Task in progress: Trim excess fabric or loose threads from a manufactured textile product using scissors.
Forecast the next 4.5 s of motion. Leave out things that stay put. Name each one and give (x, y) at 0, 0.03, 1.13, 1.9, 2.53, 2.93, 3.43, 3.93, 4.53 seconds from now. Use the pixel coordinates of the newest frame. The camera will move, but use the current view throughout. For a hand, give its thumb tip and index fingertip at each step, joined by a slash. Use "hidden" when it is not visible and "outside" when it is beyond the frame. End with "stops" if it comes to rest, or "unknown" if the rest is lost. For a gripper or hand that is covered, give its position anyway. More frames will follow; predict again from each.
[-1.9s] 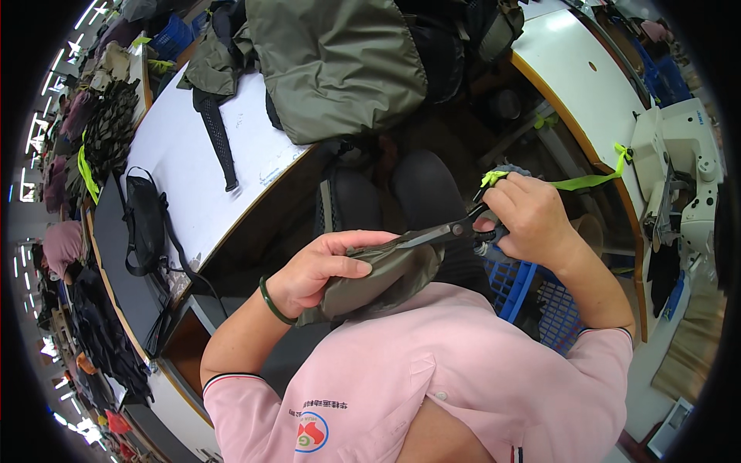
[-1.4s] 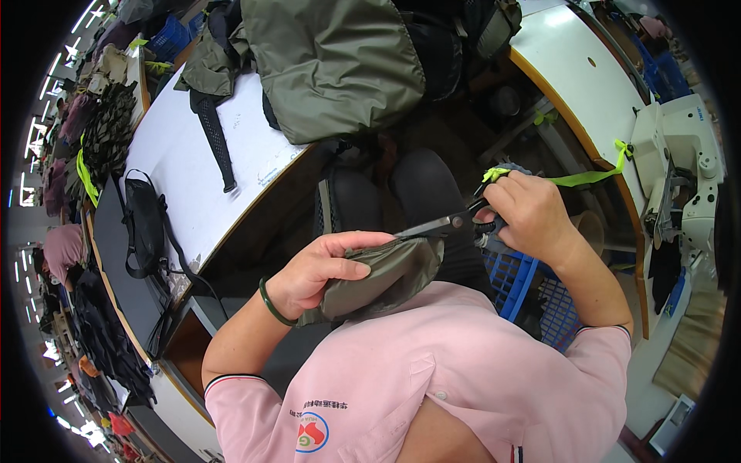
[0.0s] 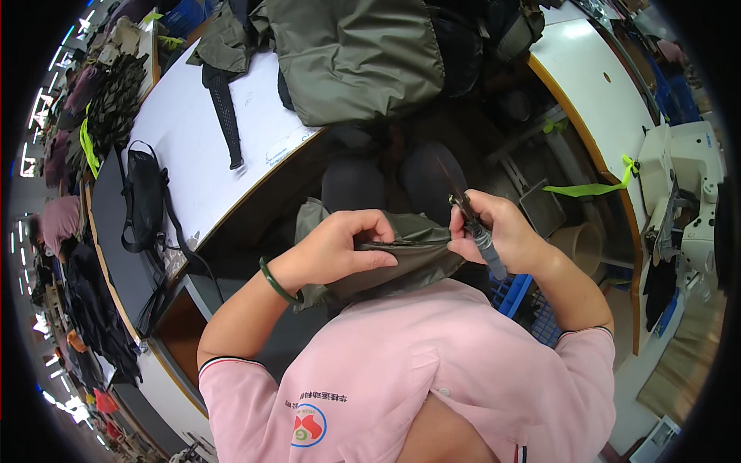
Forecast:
large scissors with wrapped handles: (467, 213) (466, 212) (467, 217) (464, 231) (465, 237) (463, 222) (454, 225) (460, 204) (453, 246)
olive green fabric pouch: (394, 260) (393, 262) (390, 265) (392, 269) (395, 273) (397, 279) (396, 281) (396, 281) (384, 271)
left hand: (393, 261)/(383, 245) (394, 261)/(383, 246) (408, 256)/(402, 247) (409, 261)/(404, 253) (410, 266)/(408, 257) (411, 271)/(404, 261) (411, 278)/(407, 268) (410, 277)/(407, 265) (351, 251)/(348, 240)
right hand: (455, 250)/(460, 231) (453, 249)/(460, 230) (477, 246)/(492, 207) (483, 254)/(503, 225) (487, 261)/(506, 230) (499, 209)/(499, 193) (485, 205)/(491, 191) (482, 218)/(493, 190) (479, 263)/(465, 249)

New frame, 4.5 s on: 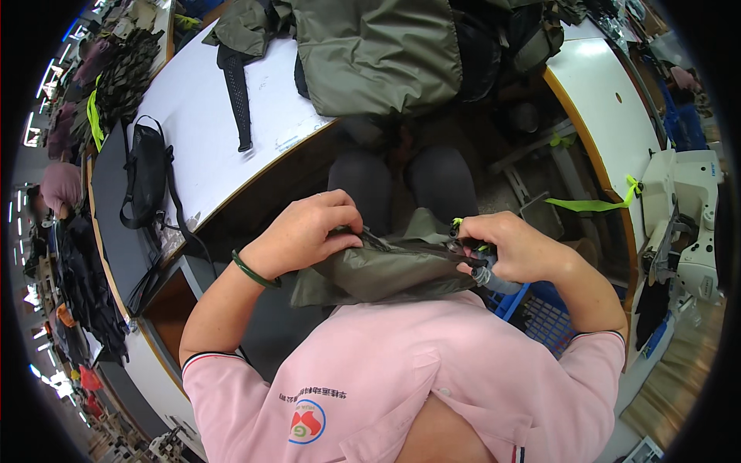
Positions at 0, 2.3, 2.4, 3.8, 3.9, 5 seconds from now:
large scissors with wrapped handles: (459, 248) (423, 219) (427, 208) (456, 236) (454, 237) (450, 231)
olive green fabric pouch: (388, 266) (377, 259) (377, 254) (388, 254) stops
left hand: (355, 244)/(354, 232) (373, 258)/(373, 244) (373, 261)/(375, 239) (378, 254)/(394, 230) (379, 253)/(394, 231) (390, 254)/(404, 232)
right hand: (482, 266)/(470, 251) (407, 266)/(413, 233) (408, 260)/(413, 231) (461, 270)/(487, 236) (460, 270)/(486, 234) (459, 260)/(486, 231)

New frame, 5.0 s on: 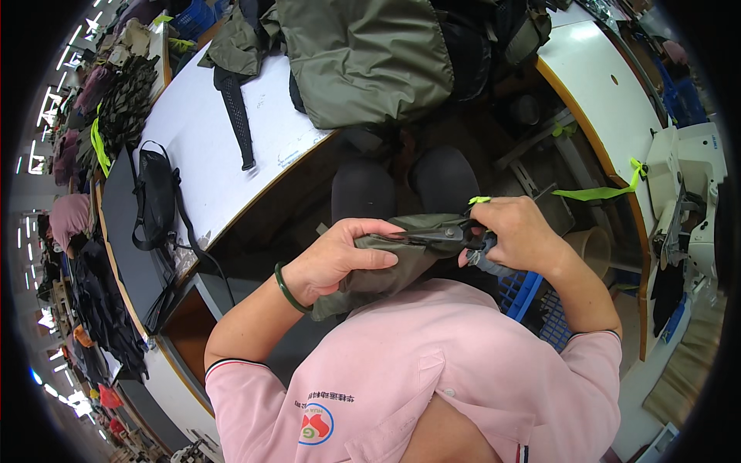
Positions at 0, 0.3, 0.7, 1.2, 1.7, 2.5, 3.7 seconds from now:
large scissors with wrapped handles: (453, 233) (470, 224) (471, 223) (469, 240) (463, 244) (453, 200) (451, 237)
olive green fabric pouch: (391, 264) (393, 262) (404, 230) (405, 230) (405, 235) (390, 254) (397, 260)
left hand: (394, 260)/(406, 237) (391, 259)/(404, 237) (377, 263)/(384, 257) (376, 269)/(388, 266) (375, 272)/(386, 270) (384, 252)/(374, 238) (392, 253)/(385, 243)
right hand: (464, 261)/(488, 229) (480, 235)/(500, 211) (470, 243)/(486, 219) (487, 237)/(500, 223) (482, 234)/(496, 225) (436, 249)/(444, 232) (478, 244)/(483, 231)

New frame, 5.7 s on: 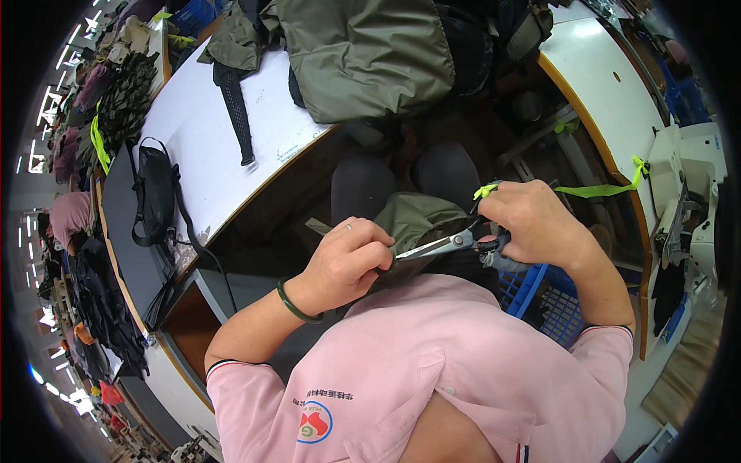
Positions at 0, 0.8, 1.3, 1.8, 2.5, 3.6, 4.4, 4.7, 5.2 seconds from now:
large scissors with wrapped handles: (462, 240) (452, 222) (457, 225) (462, 227) hidden (421, 77) (475, 91) (480, 106) (463, 178)
olive green fabric pouch: (411, 229) (395, 259) (396, 261) (392, 262) hidden (574, 308) hidden hidden hidden
olive green fabric pouch: (368, 58) (368, 58) (368, 58) (368, 58) (361, 14) (390, 187) (376, 213) (379, 227) (362, 245)
left hand: (368, 262)/(380, 264) (390, 257)/(396, 243) (390, 249)/(397, 236) (397, 251)/(404, 239) (356, 107)/(349, 101) (350, 88)/(344, 76) (306, 180)/(312, 167) (369, 197)/(376, 180) (395, 196)/(393, 202)
right hand: (495, 233)/(500, 220) (439, 251)/(449, 229) (483, 212)/(488, 202) (443, 262)/(449, 225) unknown

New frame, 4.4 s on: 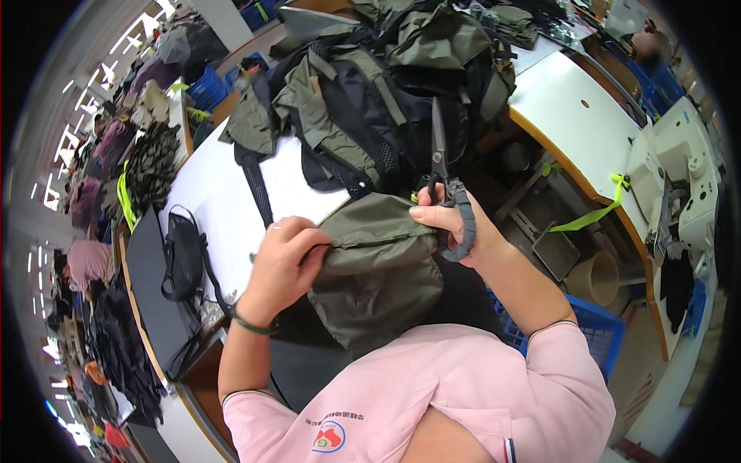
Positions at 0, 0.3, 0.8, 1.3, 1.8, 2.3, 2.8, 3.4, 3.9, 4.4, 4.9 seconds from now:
large scissors with wrapped handles: (440, 168) (446, 178) (436, 237) (480, 216) (483, 237) (477, 244) (477, 247) (458, 255) (458, 237) (472, 254) (468, 262)
olive green fabric pouch: (373, 269) (374, 281) (361, 291) (366, 293) (363, 297) (362, 299) (361, 299) (362, 297) (365, 291) (371, 300) (364, 306)
left hand: (321, 250)/(326, 240) (371, 262)/(374, 247) (390, 258)/(389, 263) (411, 293)/(427, 271) (413, 298)/(434, 282) (413, 306)/(433, 289) (412, 307)/(432, 291) (412, 301)/(433, 284) (405, 287)/(400, 279) (413, 304)/(407, 293) (417, 303)/(410, 292)
right hand: (415, 210)/(423, 205) (421, 224)/(430, 219) (429, 261)/(440, 226) (462, 248)/(468, 225) (508, 208)/(512, 199) (501, 209)/(500, 203) (500, 212)/(500, 207) (472, 262)/(469, 232) (455, 282)/(458, 264) (464, 289)/(471, 262) (503, 254)/(498, 236)

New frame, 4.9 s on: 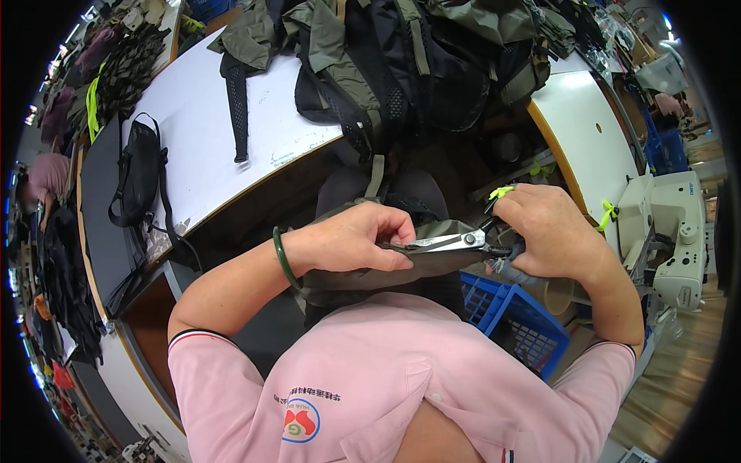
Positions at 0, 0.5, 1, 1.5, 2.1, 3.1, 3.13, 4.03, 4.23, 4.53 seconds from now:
large scissors with wrapped handles: (472, 240) (474, 243) (459, 275) (476, 244) (474, 242) (463, 256) (466, 252) (470, 266) (474, 258) (475, 270)
olive green fabric pouch: (376, 274) (376, 275) (373, 202) (389, 211) (390, 213) (404, 232) (402, 230) (398, 238) (401, 238) (412, 242)
left hand: (407, 271)/(401, 257) (408, 272)/(399, 259) (390, 251)/(381, 252) (395, 257)/(382, 259) (397, 256)/(386, 258) (395, 257)/(384, 243) (385, 253)/(376, 239) (360, 261)/(367, 262) (361, 262)/(368, 265) (365, 257)/(368, 254)
right hand: (511, 242)/(513, 223) (508, 251)/(516, 233) (452, 298)/(465, 275) (509, 238)/(516, 223) (512, 229)/(518, 221) (477, 269)/(468, 254) (482, 266)/(472, 251) (480, 272)/(493, 249) (481, 277)/(500, 245) (489, 277)/(485, 264)

